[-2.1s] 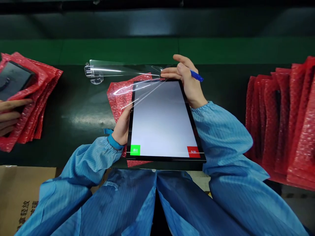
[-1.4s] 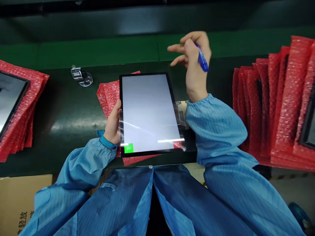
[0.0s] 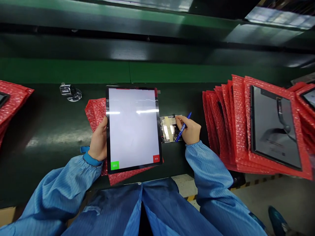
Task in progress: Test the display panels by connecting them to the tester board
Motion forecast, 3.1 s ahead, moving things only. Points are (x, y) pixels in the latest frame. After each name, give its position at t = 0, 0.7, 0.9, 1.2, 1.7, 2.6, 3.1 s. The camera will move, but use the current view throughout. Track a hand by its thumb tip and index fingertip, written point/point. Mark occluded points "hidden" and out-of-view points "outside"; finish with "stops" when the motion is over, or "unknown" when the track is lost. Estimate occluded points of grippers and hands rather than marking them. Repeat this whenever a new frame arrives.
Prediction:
display panel with silver back: (134, 128) (131, 154) (132, 145) (134, 178) (124, 135) stops
blue pen: (184, 127) (163, 131) (160, 118) (160, 116) (185, 115) (155, 137) (171, 118)
orange tester ribbon cable: hidden hidden hidden hidden (164, 124) (156, 126) (152, 127)
left hand: (107, 116)/(121, 114) (109, 139)/(122, 130) (105, 136)/(121, 131) (114, 153)/(126, 151) (99, 137)/(114, 126) (137, 136)/(131, 139) (92, 109)/(94, 108)
right hand: (177, 118)/(174, 117) (148, 122)/(143, 124) (147, 116)/(148, 103) (146, 117)/(145, 94) (162, 112)/(170, 108) (137, 135)/(146, 132) (155, 108)/(157, 116)

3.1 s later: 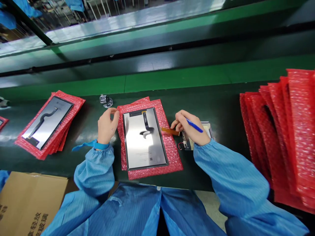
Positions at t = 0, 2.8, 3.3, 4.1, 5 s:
blue pen: (192, 124) outside (168, 157) (179, 143) (177, 137)
orange tester ribbon cable: (170, 131) (162, 136) (162, 136) hidden (159, 132)
left hand: (119, 113)/(121, 113) (143, 135)/(145, 128) (141, 133)/(143, 127) (147, 132)/(149, 129) (149, 132)/(150, 134)
right hand: (173, 113)/(176, 121) (208, 155)/(204, 151) (146, 148)/(154, 156) (165, 141)/(171, 139) (158, 130)/(167, 129)

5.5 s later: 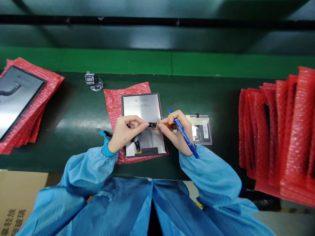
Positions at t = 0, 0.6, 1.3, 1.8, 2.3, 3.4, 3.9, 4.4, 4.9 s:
blue pen: (184, 133) (180, 136) (181, 136) (180, 137) (180, 136) (177, 137) (179, 137) (179, 135) (165, 157)
left hand: (149, 124)/(145, 128) (150, 125)/(149, 127) (150, 125)/(150, 127) (148, 124)/(148, 126) (150, 125)/(150, 128) (149, 127)/(149, 130) (150, 128)/(151, 131) (155, 132)/(154, 135) (126, 113)/(120, 119)
right hand: (158, 124)/(170, 124) (156, 126)/(166, 126) (156, 125)/(167, 126) (156, 126)/(166, 127) (155, 126)/(166, 127) (155, 127)/(165, 129) (155, 129)/(168, 130) (157, 130)/(169, 130) (157, 150)/(154, 135)

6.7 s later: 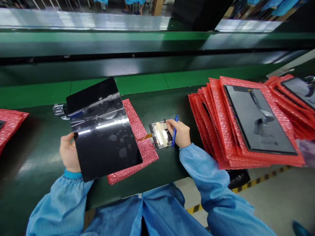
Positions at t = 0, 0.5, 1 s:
display panel with silver back: hidden (118, 133) (126, 134)
blue pen: (175, 131) (152, 134) (153, 137)
right hand: (168, 123)/(165, 123) (138, 125)/(138, 108) (134, 130)/(138, 117)

